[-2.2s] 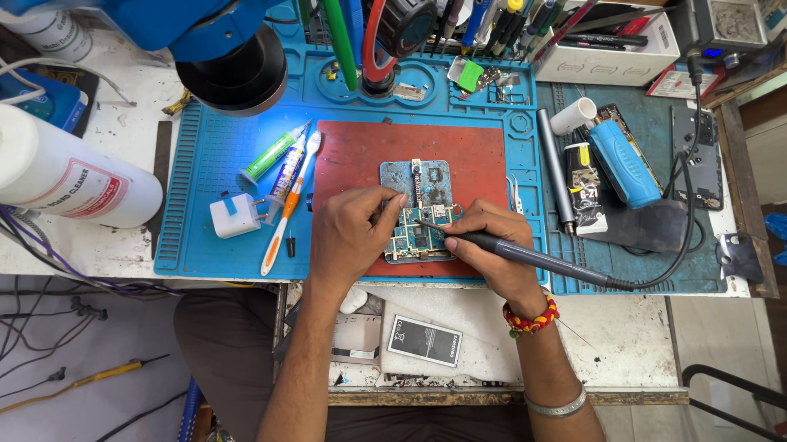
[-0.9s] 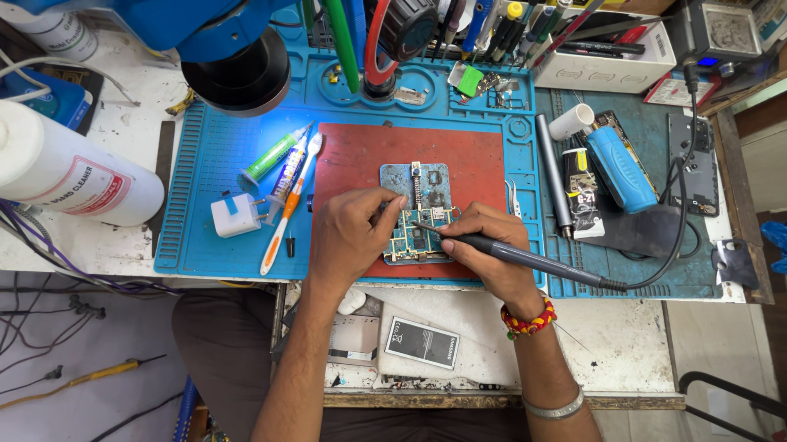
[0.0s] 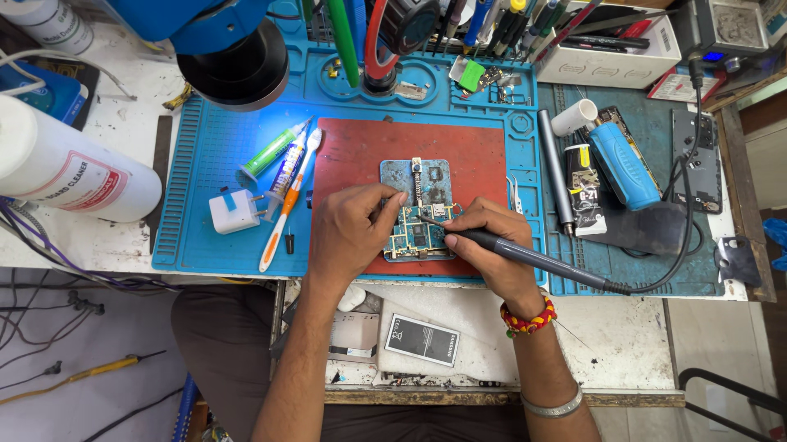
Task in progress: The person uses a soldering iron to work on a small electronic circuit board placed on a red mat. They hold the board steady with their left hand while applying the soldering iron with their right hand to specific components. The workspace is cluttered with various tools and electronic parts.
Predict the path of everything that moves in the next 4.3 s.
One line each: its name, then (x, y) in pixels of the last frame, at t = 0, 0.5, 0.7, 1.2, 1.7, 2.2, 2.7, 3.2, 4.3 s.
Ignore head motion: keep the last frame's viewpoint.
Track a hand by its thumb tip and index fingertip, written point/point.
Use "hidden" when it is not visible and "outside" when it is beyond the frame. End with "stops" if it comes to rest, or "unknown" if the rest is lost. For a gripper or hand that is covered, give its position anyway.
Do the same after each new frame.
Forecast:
dark gray soldering iron: (520, 254) (520, 254) (519, 253) (518, 252) (519, 247) (519, 244) (523, 243) (526, 237) (526, 236)
right hand: (447, 238)/(448, 229) (448, 238)/(448, 229) (448, 238)/(448, 229) (447, 237)/(448, 227) (448, 225)/(449, 216) (448, 223)/(448, 213) (451, 222)/(452, 207) (449, 227)/(450, 214) (448, 227)/(450, 214)

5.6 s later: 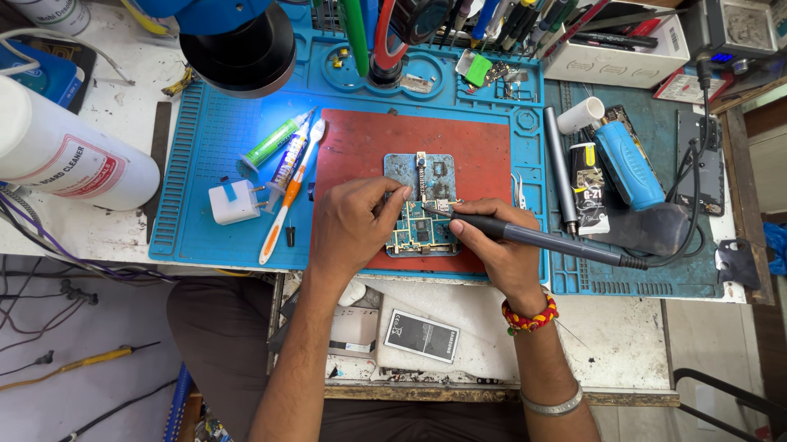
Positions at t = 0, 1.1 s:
dark gray soldering iron: (532, 237) (525, 256)
right hand: (454, 223)/(455, 210) (454, 241)/(451, 228)

